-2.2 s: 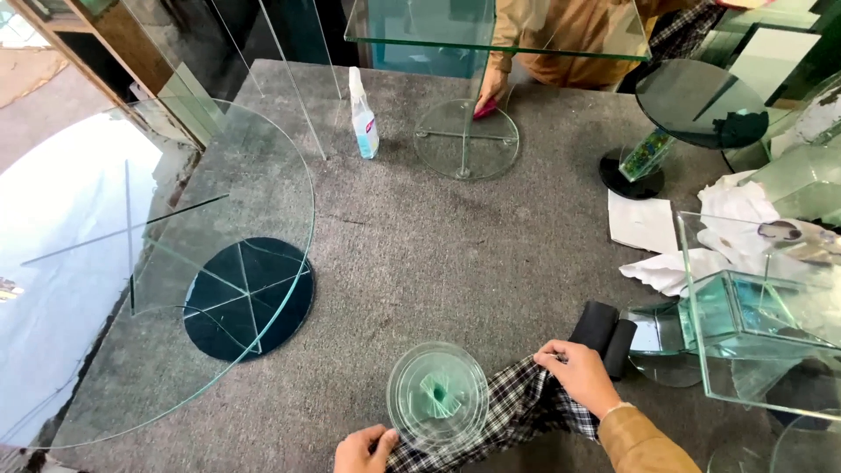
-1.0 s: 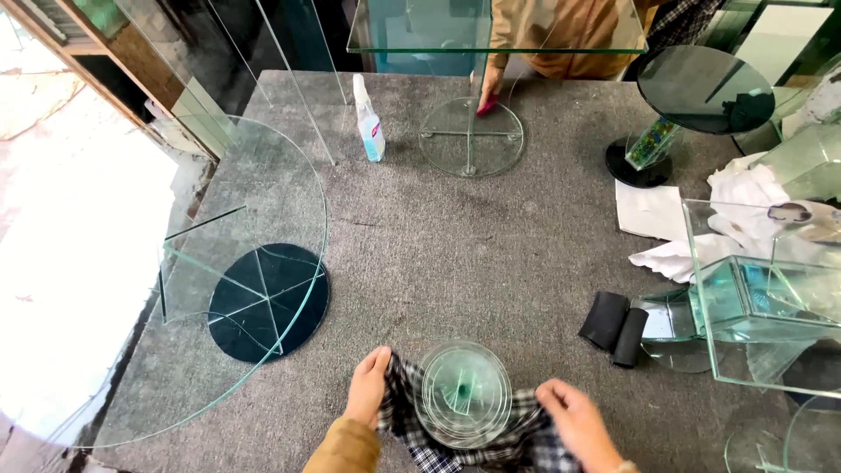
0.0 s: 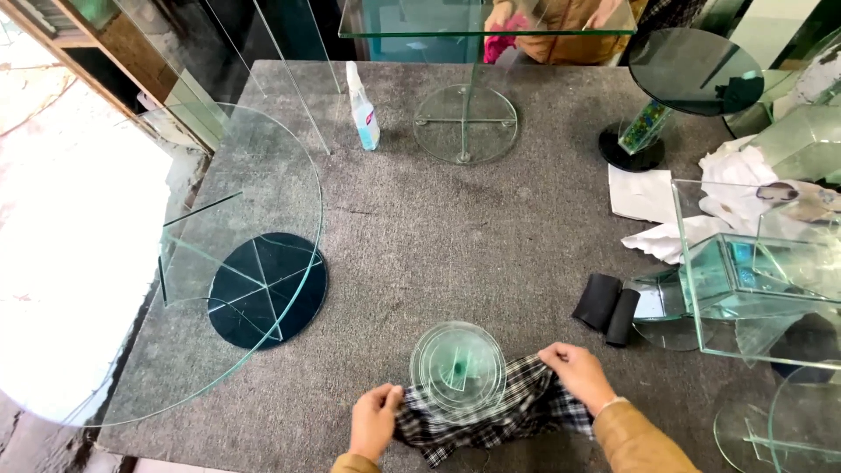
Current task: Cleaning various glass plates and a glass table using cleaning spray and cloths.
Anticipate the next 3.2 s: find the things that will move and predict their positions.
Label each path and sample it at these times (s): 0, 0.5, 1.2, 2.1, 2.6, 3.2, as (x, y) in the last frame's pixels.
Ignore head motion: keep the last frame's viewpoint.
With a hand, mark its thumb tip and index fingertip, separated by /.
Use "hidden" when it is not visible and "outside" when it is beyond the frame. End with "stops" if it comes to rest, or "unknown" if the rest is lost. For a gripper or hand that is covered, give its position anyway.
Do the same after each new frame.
black and white plaid cloth: (497, 414) (498, 422) (468, 432) (468, 431) (472, 436) (504, 434)
left hand: (394, 388)/(403, 403) (401, 388)/(407, 408) (370, 383)/(377, 393) (396, 364)/(393, 359) (402, 324)/(416, 336) (392, 400)/(390, 407)
right hand: (536, 356)/(536, 367) (540, 362)/(538, 371) (523, 376)/(523, 387) (506, 342)/(507, 359) (537, 393)/(533, 402) (542, 356)/(539, 362)

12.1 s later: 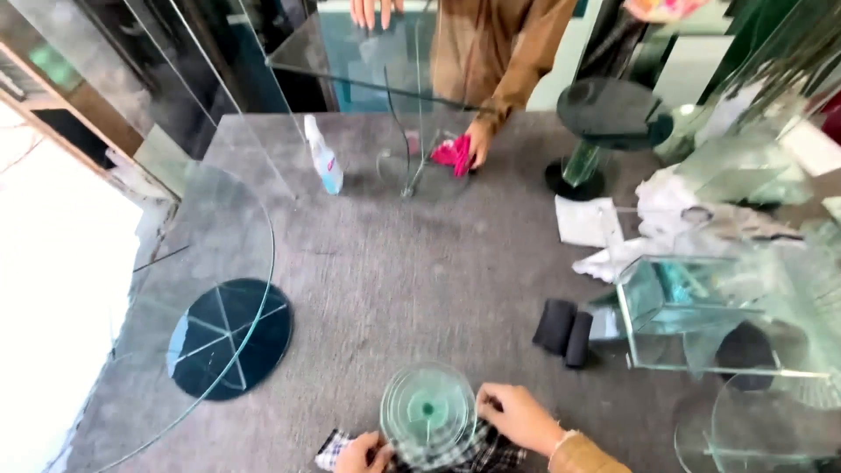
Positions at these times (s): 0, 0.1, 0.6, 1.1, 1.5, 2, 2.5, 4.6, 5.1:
black and white plaid cloth: (447, 459) (451, 466) (435, 472) outside outside outside outside (492, 443) (487, 449)
left hand: (389, 452)/(380, 459) (385, 451)/(381, 454) (375, 448)/(369, 468) (386, 465)/(385, 463) (366, 470)/(362, 472) outside/(359, 470) outside unknown
right hand: (478, 409)/(482, 416) (475, 409)/(480, 417) (473, 421)/(481, 433) (473, 430)/(473, 436) (477, 431)/(477, 434) (485, 437)/(480, 435) (480, 441)/(477, 443) (479, 419)/(487, 421) (499, 414)/(495, 421)

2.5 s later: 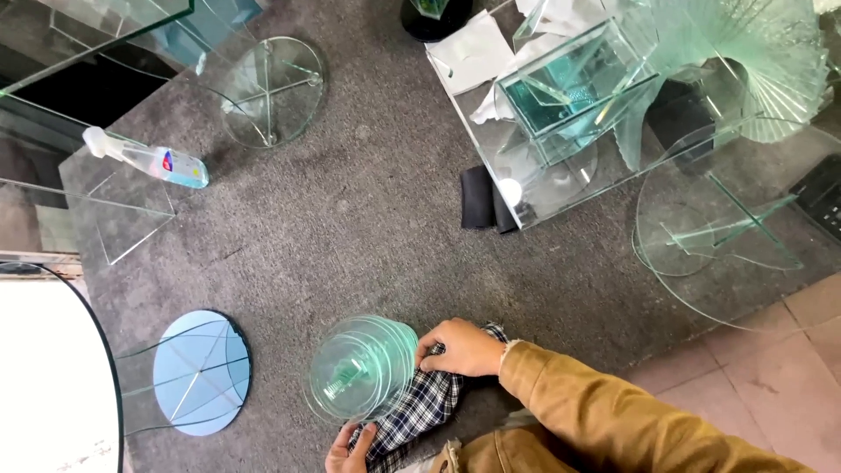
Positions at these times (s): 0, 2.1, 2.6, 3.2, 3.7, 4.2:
black and white plaid cloth: (418, 409) (435, 358) (438, 361) (442, 364) (434, 381) (443, 384)
right hand: (418, 367)/(418, 369) (415, 344)/(424, 340) (443, 320)/(444, 327) (429, 330)/(453, 327) (439, 334)/(460, 331) (442, 322)/(446, 337)

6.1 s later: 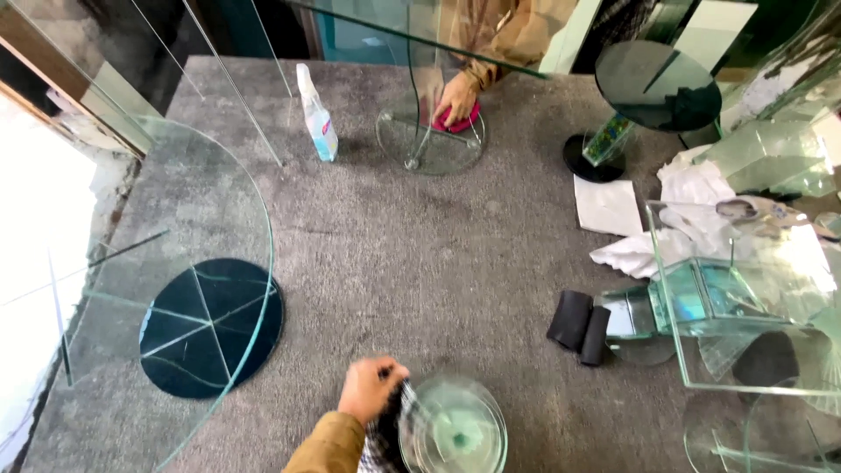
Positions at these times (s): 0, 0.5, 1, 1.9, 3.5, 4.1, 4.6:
black and white plaid cloth: (384, 434) (392, 436) (391, 459) (529, 460) outside outside outside
tiered round glass plate stand: (453, 428) (453, 428) (453, 428) (453, 428) (472, 445) (474, 426) (465, 433)
left hand: (407, 370)/(403, 380) (415, 373)/(407, 387) (408, 379)/(402, 394) (405, 449)/(393, 472) outside/(456, 409) outside/(501, 434) outside/(423, 438)

